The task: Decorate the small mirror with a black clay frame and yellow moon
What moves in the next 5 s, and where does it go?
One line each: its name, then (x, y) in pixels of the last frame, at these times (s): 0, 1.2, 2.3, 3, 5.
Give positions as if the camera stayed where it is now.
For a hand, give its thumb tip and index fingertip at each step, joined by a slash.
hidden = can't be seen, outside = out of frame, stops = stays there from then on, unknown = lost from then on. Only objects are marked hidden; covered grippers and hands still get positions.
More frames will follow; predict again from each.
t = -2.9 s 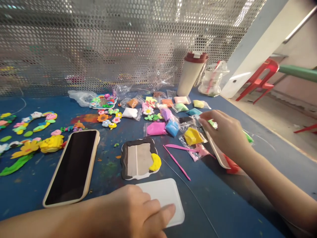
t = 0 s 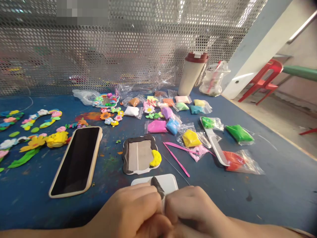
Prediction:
bag of black clay: (158, 187) (153, 191) (150, 184) (153, 190) hidden
white-backed photo card: (156, 185) (156, 185) (156, 185) (156, 185) (171, 184)
right hand: outside/(187, 237) (162, 192)/(164, 196) (170, 164)/(171, 173) (164, 184)/(161, 190) (188, 175)/(178, 171)

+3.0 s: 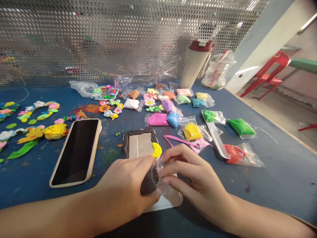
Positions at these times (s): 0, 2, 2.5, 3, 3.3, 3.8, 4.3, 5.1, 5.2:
bag of black clay: (153, 180) hidden hidden (129, 170) (110, 131) (96, 108) (100, 114) (111, 124) (115, 128)
white-backed photo card: (162, 197) (172, 175) (186, 139) (183, 138) (181, 142) (157, 219) (159, 200) (156, 179) (148, 198)
right hand: (165, 175)/(161, 181) (189, 167)/(179, 162) (204, 137)/(209, 131) (199, 137)/(201, 130) (195, 139)/(198, 134) outside (185, 235)/(157, 213) (172, 184)/(156, 181) (160, 229)/(150, 202)

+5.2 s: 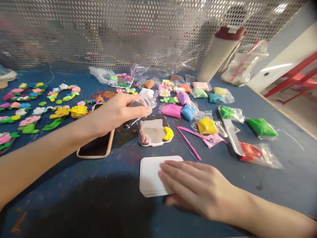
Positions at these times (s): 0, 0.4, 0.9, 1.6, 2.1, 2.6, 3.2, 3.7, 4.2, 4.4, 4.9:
bag of black clay: (137, 110) (165, 158) (166, 173) (166, 175) (166, 174) (165, 173) (163, 168) (163, 168) (165, 172) (166, 174) (165, 167)
white-backed photo card: (162, 176) (176, 177) stops
tiny black clay piece: hidden hidden hidden hidden hidden (179, 168) (190, 150) (187, 152) (185, 151) (184, 151) (181, 150)
left hand: (150, 111)/(143, 119) (168, 165)/(164, 162) (168, 178)/(163, 176) (170, 182)/(164, 177) (170, 180)/(165, 178) (166, 179)/(163, 176) (166, 174)/(164, 173) (166, 173)/(166, 174) (169, 176)/(163, 174) (169, 178)/(167, 175) (170, 173)/(167, 172)
right hand: (173, 201)/(164, 179) (189, 155)/(188, 158) (176, 171)/(173, 176) (176, 175)/(176, 179) (177, 173)/(179, 179) (180, 168)/(185, 172) (185, 154)/(190, 152) (189, 152)/(187, 156) (185, 166)/(182, 176) (177, 168)/(178, 177) (186, 143)/(182, 156)

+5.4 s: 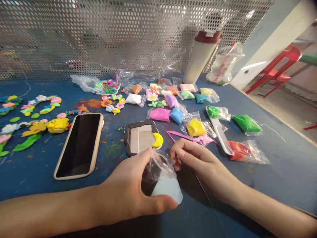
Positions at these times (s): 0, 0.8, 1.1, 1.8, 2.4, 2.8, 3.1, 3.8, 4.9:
bag of black clay: (155, 175) (157, 178) (158, 181) (159, 185) (156, 189) (167, 172) (196, 109) stops
left hand: (174, 196)/(165, 174) (168, 161)/(167, 167) (168, 159)/(168, 165) (164, 155)/(167, 169) (166, 163)/(161, 177) (163, 155)/(166, 164) (162, 193)/(161, 204) (168, 199)/(170, 182) (162, 201)/(147, 194)
right hand: (175, 148)/(175, 162) (172, 162)/(181, 147) (171, 159)/(176, 145) (170, 163)/(175, 142) (168, 166)/(168, 143) (181, 148)/(188, 126) (219, 92)/(214, 89) (169, 143)/(171, 144) (162, 161)/(168, 170)

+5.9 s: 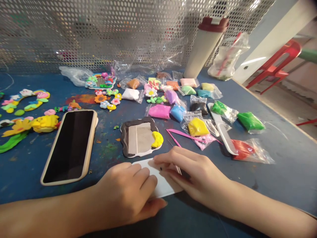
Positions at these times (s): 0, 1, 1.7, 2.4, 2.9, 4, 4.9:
tiny black clay piece: (161, 169) (163, 170) (163, 175) (160, 181) stops
left hand: (163, 199)/(149, 193) (151, 177)/(161, 169) (146, 186)/(158, 180) (150, 183)/(154, 178) (150, 166)/(149, 169) (151, 174)/(141, 183) (152, 192)/(145, 198)
right hand: (169, 171)/(156, 167) (175, 162)/(166, 167) (175, 164)/(165, 166) (174, 164)/(164, 167) (174, 165)/(164, 167) (173, 186)/(159, 181) (171, 185)/(158, 176)

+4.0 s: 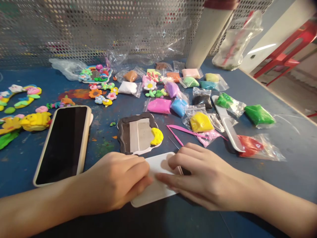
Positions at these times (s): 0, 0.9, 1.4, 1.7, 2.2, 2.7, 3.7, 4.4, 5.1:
tiny black clay piece: (159, 183) (159, 183) (159, 183) (159, 183) (158, 166) (157, 166) (159, 147) (157, 142) hidden
thin wire: (174, 144) (174, 144) (174, 144) (174, 144) (174, 144) (174, 144) (218, 210) (208, 177) (173, 121)
left hand: (150, 176)/(139, 185) (151, 194)/(144, 200) (153, 193)/(142, 200) (149, 195)/(155, 190) (153, 181)/(155, 175) (150, 182)/(153, 175) (152, 174)/(161, 154) (144, 160)/(158, 148) (161, 151)/(160, 143)
right hand: (174, 188)/(159, 182) (172, 187)/(157, 177) (176, 164)/(160, 157) (177, 165)/(161, 162) (173, 167)/(160, 166) (174, 167)/(163, 167) (188, 147)/(185, 153) (184, 138)/(184, 136) (190, 101)/(186, 112)

